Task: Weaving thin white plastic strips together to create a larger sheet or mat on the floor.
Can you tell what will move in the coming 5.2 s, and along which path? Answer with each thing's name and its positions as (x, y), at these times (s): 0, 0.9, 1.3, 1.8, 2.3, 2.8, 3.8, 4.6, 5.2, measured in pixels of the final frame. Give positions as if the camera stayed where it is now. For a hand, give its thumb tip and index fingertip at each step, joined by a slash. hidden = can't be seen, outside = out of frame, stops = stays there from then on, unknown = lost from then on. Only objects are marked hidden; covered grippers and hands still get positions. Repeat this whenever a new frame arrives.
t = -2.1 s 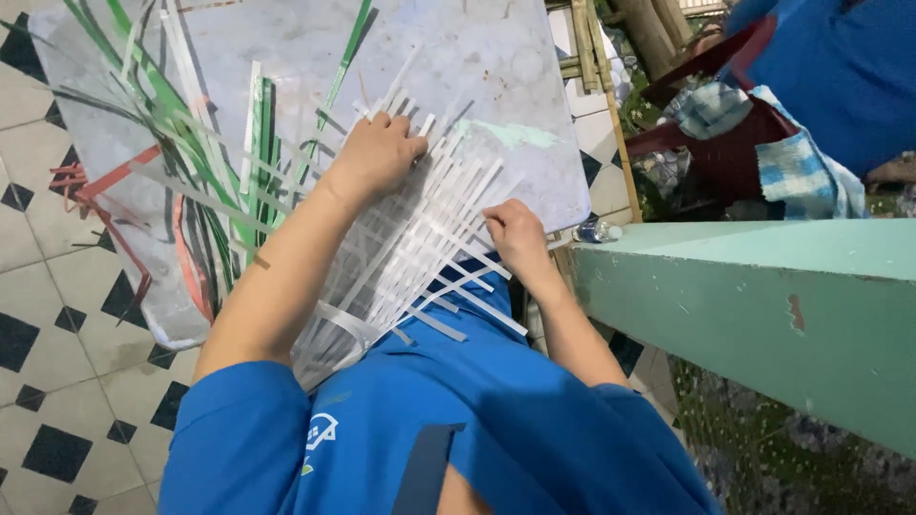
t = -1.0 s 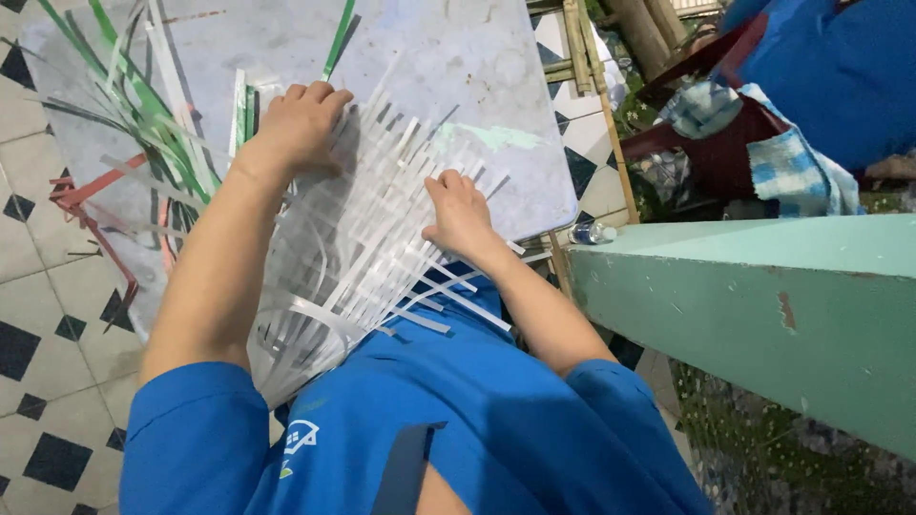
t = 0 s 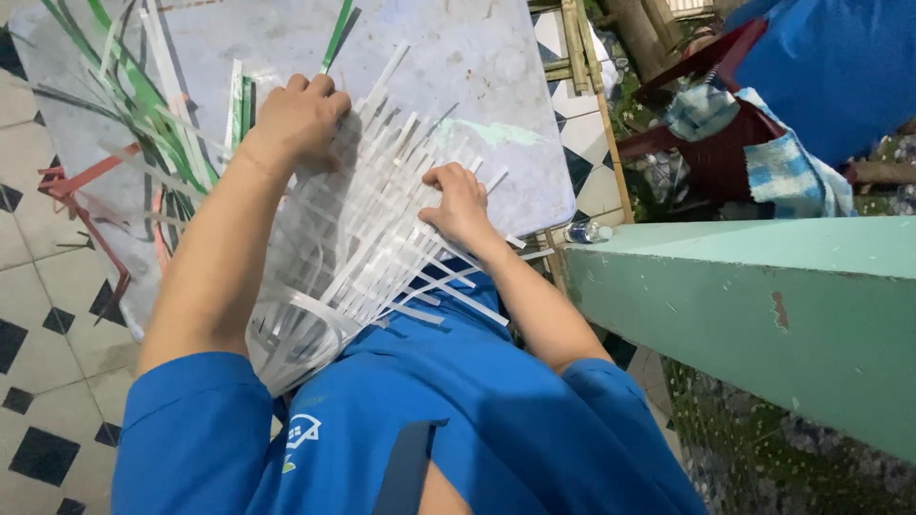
white woven plastic strip fan: (365, 229) (383, 242) (366, 245) (356, 243) (353, 204) (404, 120) (392, 213) (408, 191) (406, 189)
left hand: (330, 169)/(338, 107) (387, 215)/(404, 171) (334, 279)/(347, 201) (224, 251)/(247, 230) (267, 228)/(266, 195) (356, 135)/(285, 65) (281, 154)/(273, 147) (302, 184)/(289, 164) (289, 189)/(279, 167)
right hand: (424, 216)/(427, 183) (476, 247)/(478, 228) (584, 196)/(583, 178) (445, 305)/(431, 272) (412, 294)/(416, 236) (490, 60)/(492, 49) (393, 184)/(369, 132) (317, 203)/(293, 144) (319, 198)/(301, 175)

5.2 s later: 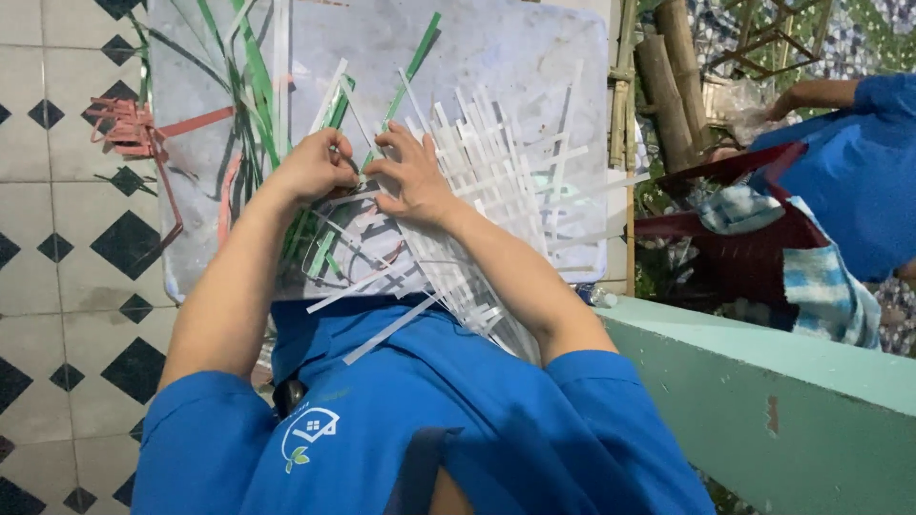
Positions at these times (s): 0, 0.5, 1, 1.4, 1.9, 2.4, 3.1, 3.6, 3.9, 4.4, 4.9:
white woven plastic strip fan: (472, 212) (478, 211) (483, 235) (482, 229) (487, 234) (489, 236) (481, 227) (474, 225) stops
left hand: (353, 181)/(349, 158) (342, 180)/(348, 157) (429, 203)/(421, 151) (430, 206)/(421, 156) (436, 207)/(427, 156) (436, 207)/(428, 159) (427, 191)/(421, 142) (381, 174)/(375, 145) (371, 176)/(365, 169) (377, 171)/(365, 163) (392, 181)/(373, 168)
right hand: (378, 196)/(368, 171) (380, 196)/(371, 165) (494, 180)/(474, 132) (489, 185)/(471, 133) (493, 186)/(475, 137) (495, 190)/(476, 139) stops

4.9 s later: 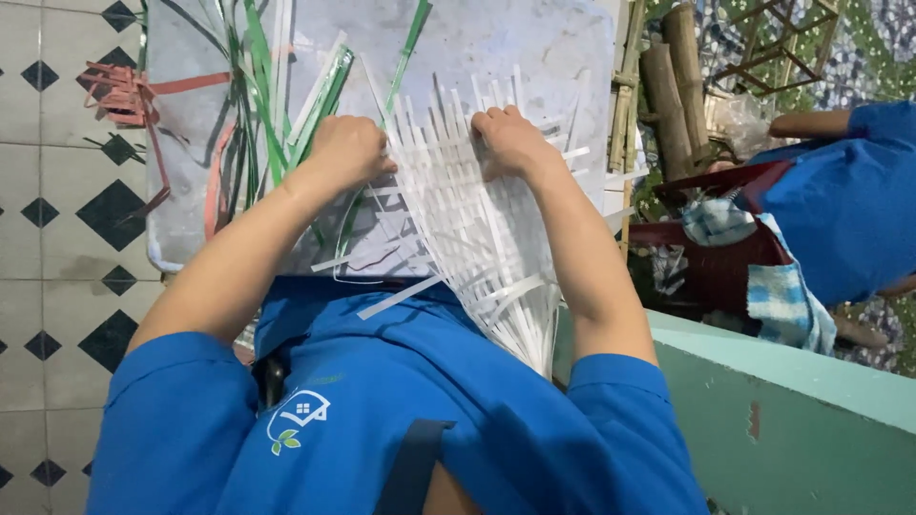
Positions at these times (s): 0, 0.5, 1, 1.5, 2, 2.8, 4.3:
white woven plastic strip fan: (469, 212) (475, 215) (471, 216) (495, 214) (504, 221) (496, 215) (507, 141)
left hand: (391, 167)/(373, 153) (391, 146)/(370, 133) (337, 187)/(336, 198) (343, 220)/(398, 205) (443, 242)/(442, 206) (446, 248)/(451, 225) (442, 162)/(467, 96)
right hand: (491, 183)/(479, 137) (492, 182)/(480, 138) (494, 177)/(477, 138) (534, 164)/(535, 103) (593, 297)/(583, 265) (550, 303)/(570, 244) (494, 248)/(516, 179)

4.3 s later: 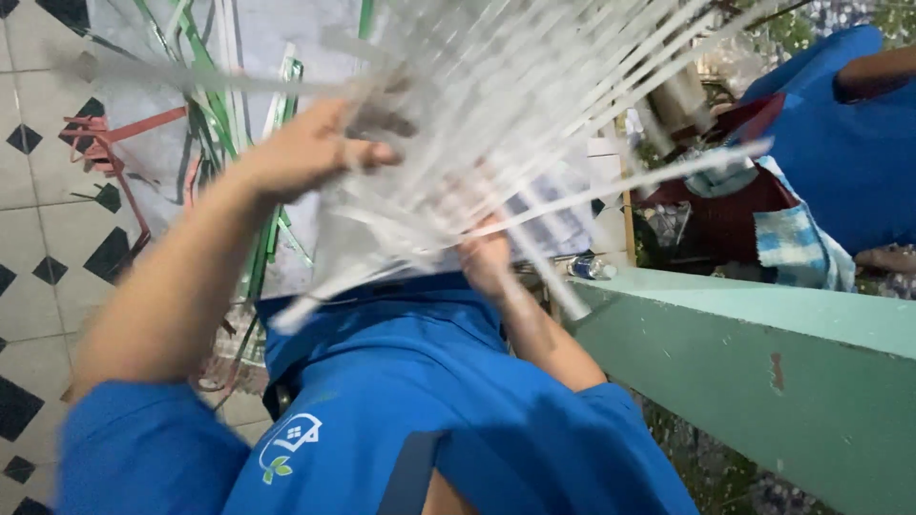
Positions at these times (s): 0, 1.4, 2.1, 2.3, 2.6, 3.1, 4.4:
white woven plastic strip fan: (465, 129) (431, 138) (413, 155) (412, 149) (417, 150) (427, 153) (421, 127)
left hand: (389, 160)/(412, 90) (355, 213)/(351, 203) (380, 209)/(371, 215) (378, 206)/(380, 213) (376, 204)/(384, 210) (385, 203)/(397, 212) (300, 134)/(268, 77)
right hand: (466, 239)/(483, 166) (442, 250)/(439, 235) (446, 216)/(447, 216) (455, 229)/(454, 217) (461, 232)/(461, 219) (464, 215)/(463, 216) (530, 232)/(549, 194)

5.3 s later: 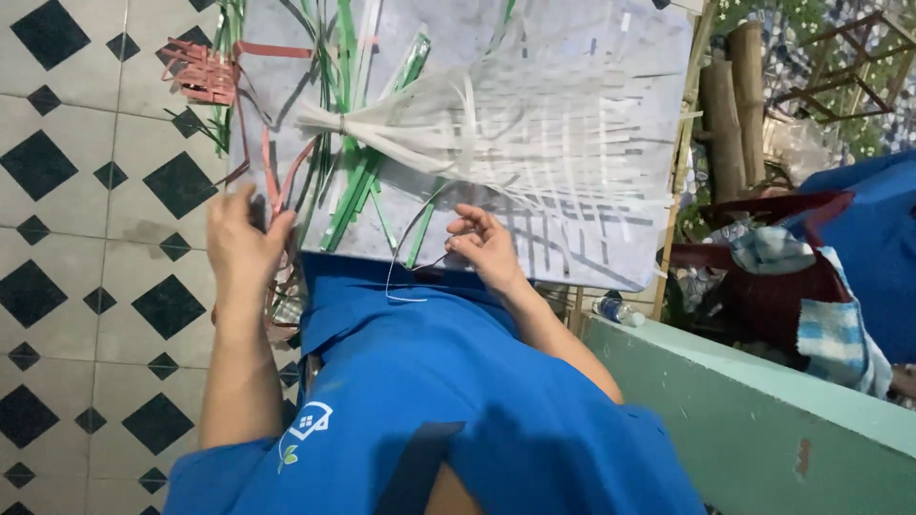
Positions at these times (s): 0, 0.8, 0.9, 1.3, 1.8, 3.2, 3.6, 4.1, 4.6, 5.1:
white woven plastic strip fan: (508, 136) (511, 132) (517, 131) (535, 142) (668, 185) (622, 189) (613, 186) stops
long bent red plastic strip: (265, 50) (265, 49) (269, 50) (273, 24) (263, 41) (297, 66) (298, 81) (293, 106) (282, 132) (273, 126)
left hand: (296, 219)/(255, 186) (285, 141)/(275, 115) (278, 131)/(275, 113) (276, 102)/(280, 89) (256, 78)/(242, 50) (267, 105)/(276, 81) (280, 115)/(278, 89) (248, 113)/(238, 88) (254, 154)/(233, 134) (242, 106)/(241, 86)
right hand: (450, 243)/(460, 208) (477, 169)/(466, 189) (482, 162)/(467, 181) (503, 179)/(484, 172) (618, 245)/(612, 242) (616, 253)/(611, 250) stops

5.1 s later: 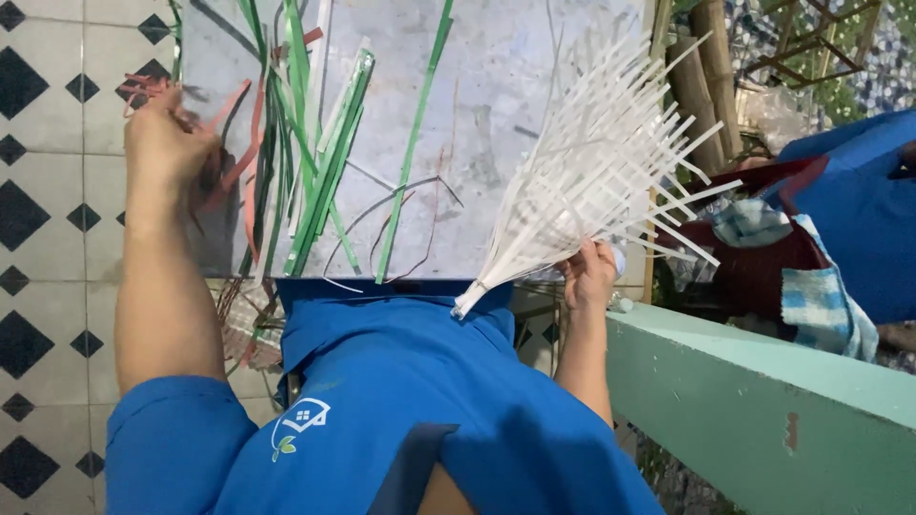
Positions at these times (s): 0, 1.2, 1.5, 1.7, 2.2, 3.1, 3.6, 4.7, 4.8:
long bent red plastic strip: (229, 150) (152, 65) stops
long single green plastic strip: (414, 136) (414, 136) (414, 136) (411, 133) (379, 134) (383, 130) (383, 130) (367, 114) (368, 116)
thin white tie wire: (343, 286) (343, 286) (343, 286) hidden hidden (398, 288) (374, 298) hidden hidden
left hand: (200, 133)/(196, 113) (192, 122)/(187, 100) (301, 115)/(305, 97) (459, 227)/(470, 199) (366, 158)/(374, 103) (340, 169)/(328, 156) (273, 35)/(262, 29) (377, 163)/(378, 150) (377, 165)/(379, 156)

